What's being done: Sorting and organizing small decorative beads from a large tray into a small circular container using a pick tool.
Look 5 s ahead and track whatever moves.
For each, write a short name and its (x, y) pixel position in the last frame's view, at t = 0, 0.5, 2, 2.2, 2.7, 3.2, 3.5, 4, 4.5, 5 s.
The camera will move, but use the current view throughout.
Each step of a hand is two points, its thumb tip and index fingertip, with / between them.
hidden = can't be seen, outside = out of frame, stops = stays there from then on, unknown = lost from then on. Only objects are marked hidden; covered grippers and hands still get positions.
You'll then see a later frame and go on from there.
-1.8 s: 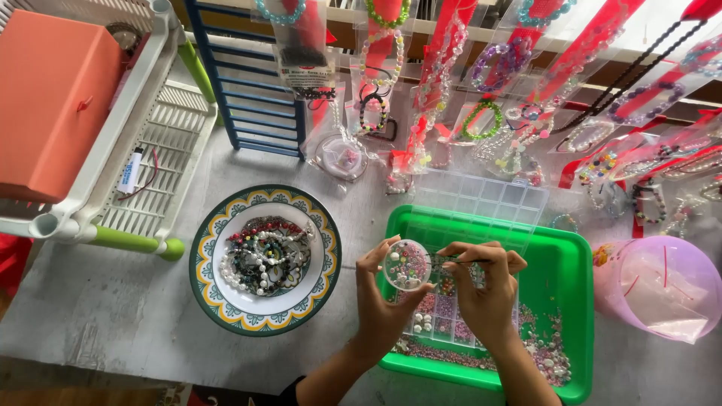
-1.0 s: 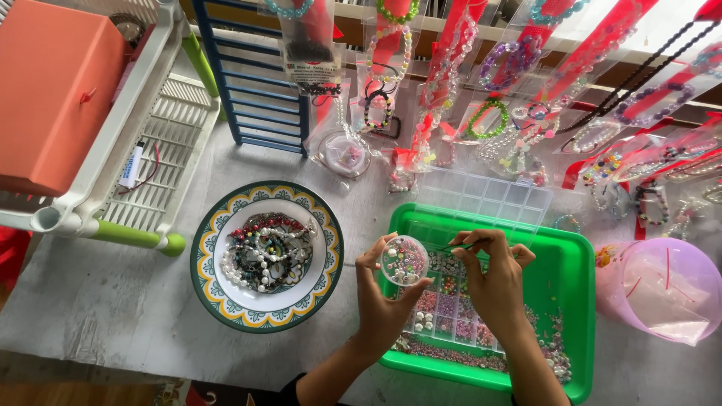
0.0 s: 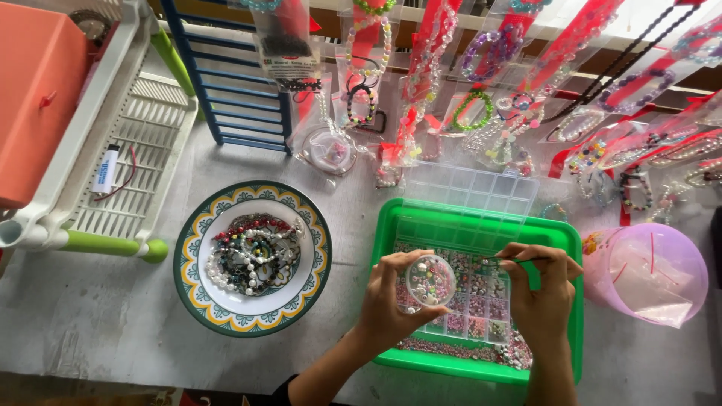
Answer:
small round clear bead container: (430, 281) (445, 290) (445, 292) (444, 292) (444, 292) (444, 292) (443, 291) (443, 293) (420, 271) (395, 259)
black tweezers: (513, 259) (488, 298) (472, 285) (474, 282) (515, 266) (471, 284) (511, 269) (470, 278) (494, 274) (462, 271)
left hand: (447, 311)/(418, 257) (457, 324)/(439, 267) (458, 323)/(440, 267) (457, 325)/(439, 267) (456, 325)/(438, 268) (455, 323)/(438, 269) (453, 325)/(435, 268) (456, 327)/(439, 267) (438, 302)/(406, 250) (418, 286)/(379, 240)
right hand: (506, 256)/(521, 257) (482, 297)/(498, 300) (465, 284)/(477, 281) (470, 282)/(481, 280) (508, 263)/(523, 265) (462, 286)/(471, 283) (505, 265)/(522, 269) (460, 277)/(471, 276) (486, 272)/(501, 275) (450, 271)/(468, 272)

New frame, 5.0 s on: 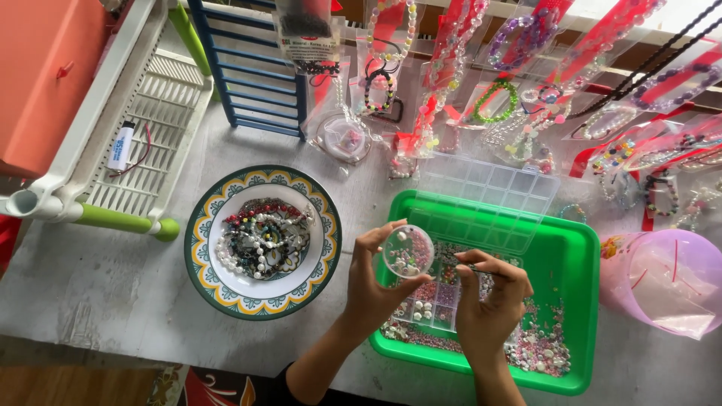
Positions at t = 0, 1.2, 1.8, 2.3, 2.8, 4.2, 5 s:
small round clear bead container: (407, 251) (435, 274) (440, 286) (441, 284) (427, 263) (428, 269) (423, 264)
black tweezers: (476, 268) (529, 284) (475, 280) (502, 284) (454, 309) (500, 281) (446, 269)
left hand: (429, 280)/(392, 231) (450, 307)/(423, 250) (455, 320)/(435, 261) (454, 320)/(435, 259) (442, 295)/(414, 241) (445, 300)/(417, 245) (442, 292)/(409, 243)
right hand: (463, 267)/(482, 270) (510, 279)/(528, 283) (460, 277)/(471, 278) (489, 282)/(507, 286) (437, 313)/(446, 306) (485, 277)/(502, 281) (447, 269)/(459, 265)

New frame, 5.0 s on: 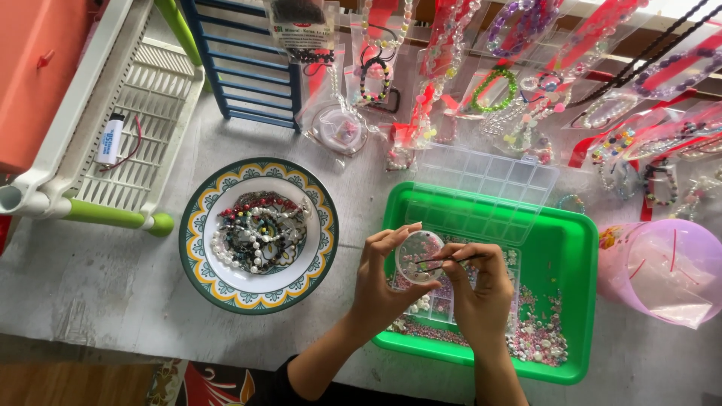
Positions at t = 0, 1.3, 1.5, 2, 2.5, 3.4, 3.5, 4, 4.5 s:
small round clear bead container: (421, 257) (430, 264) (433, 268) (460, 302) (453, 303) (451, 302) (451, 302) (464, 342) (460, 334)
black tweezers: (444, 262) (526, 296) (543, 305) (565, 287) (564, 257) (482, 319) (481, 319) (509, 262) (504, 264)
left hand: (440, 285)/(407, 236) (446, 296)/(419, 242) (448, 299)/(429, 242) (474, 339)/(457, 271) (467, 336)/(448, 273) (466, 336)/(451, 274) (465, 334)/(452, 274) (466, 384)/(474, 314) (462, 377)/(470, 308)
right hand: (446, 262)/(457, 257) (535, 294)/(540, 297) (553, 307)/(560, 309) (558, 280)/(568, 285) (558, 253)/(571, 254) (478, 319)/(489, 317) (476, 319)/(484, 317) (497, 262)/(515, 264) (494, 267)/(512, 264)

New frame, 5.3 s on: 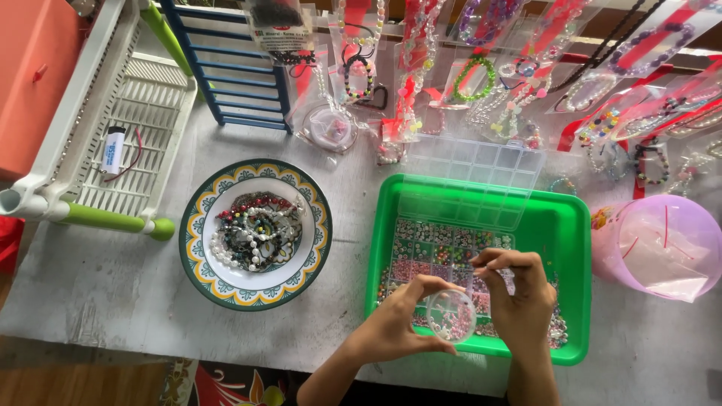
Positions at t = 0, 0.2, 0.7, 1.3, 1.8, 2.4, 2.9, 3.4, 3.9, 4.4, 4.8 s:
small round clear bead container: (450, 316) (453, 331) (440, 302) (445, 307) (447, 308) (448, 306) (445, 300) stops
black tweezers: (492, 267) (462, 236) (493, 272) (504, 272) (530, 231) (513, 235) (477, 289) (460, 308) (537, 242) (524, 259) (448, 309)
left hand: (452, 354)/(450, 290) (450, 368)/(456, 302) (449, 338)/(434, 273) (453, 345)/(448, 279) (453, 347)/(452, 278) (456, 345)/(453, 278) (454, 338)/(448, 271) stops
right hand: (479, 269)/(493, 268) (447, 242)/(459, 240) (480, 277)/(494, 271) (497, 268)/(512, 270) (519, 228)/(538, 231) (504, 235)/(510, 238) (480, 290)/(495, 291) (464, 303)/(474, 306) (527, 244)/(541, 239) (513, 263)/(532, 260) (449, 308)/(449, 311)

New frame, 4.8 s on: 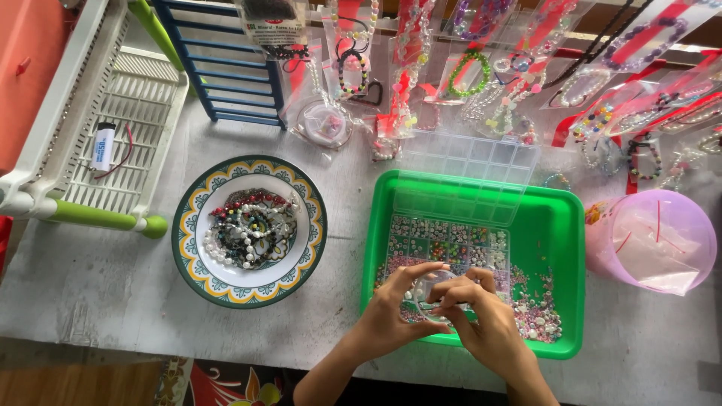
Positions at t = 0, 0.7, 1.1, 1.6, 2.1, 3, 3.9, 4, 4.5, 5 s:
small round clear bead container: (437, 295) (445, 321) (444, 308) (442, 305) (449, 326) (441, 382) (442, 380) stops
black tweezers: (444, 304) (487, 232) (507, 255) (453, 313) (475, 249) (458, 262) (444, 248) (431, 243) (438, 240) (447, 235)
left hand: (448, 329)/(441, 267) (444, 362)/(454, 293) (447, 349)/(451, 281) (449, 341)/(448, 277) (448, 362)/(462, 300) outside/(466, 365) outside/(467, 365) outside/(467, 365) stops
right hand: (445, 303)/(445, 307) (475, 232)/(486, 233) (497, 257)/(512, 254) (451, 316)/(458, 310) (468, 253)/(478, 248) (453, 264)/(461, 258) (439, 251)/(445, 250) (427, 244)/(430, 243) (436, 244)/(435, 243) (444, 236)/(447, 236)

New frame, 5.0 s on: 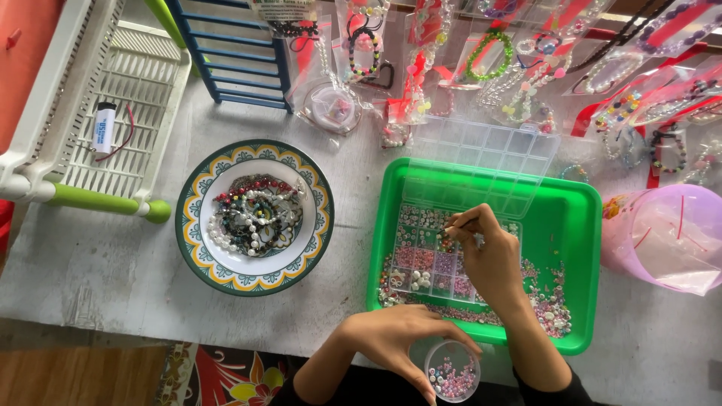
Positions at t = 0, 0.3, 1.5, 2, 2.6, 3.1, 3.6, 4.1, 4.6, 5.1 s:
small round clear bead container: (452, 371) (452, 371) (451, 370) (452, 370) (452, 369) (452, 369) (455, 371) (444, 291) (445, 292) (391, 246)
black tweezers: (460, 227) (448, 230) (463, 260) (452, 242) (450, 242) (472, 291) (473, 287) (525, 276) (479, 309) (469, 228)
left hand: (432, 400)/(477, 355) (432, 400)/(477, 354) (432, 399)/(476, 353) (432, 398)/(476, 352) (433, 396)/(477, 353) (435, 397)/(475, 356) (436, 400)/(479, 355) (453, 330)/(448, 261) (454, 331)/(450, 263) (414, 272)/(375, 222)
right hand: (456, 228)/(460, 227) (444, 234)/(445, 233) (455, 267)/(458, 260) (441, 248)/(450, 246) (443, 245)/(446, 243) (474, 290)/(474, 287) (468, 290)/(471, 285) (512, 277)/(532, 273) (474, 311)/(480, 311) (453, 227)/(470, 227)

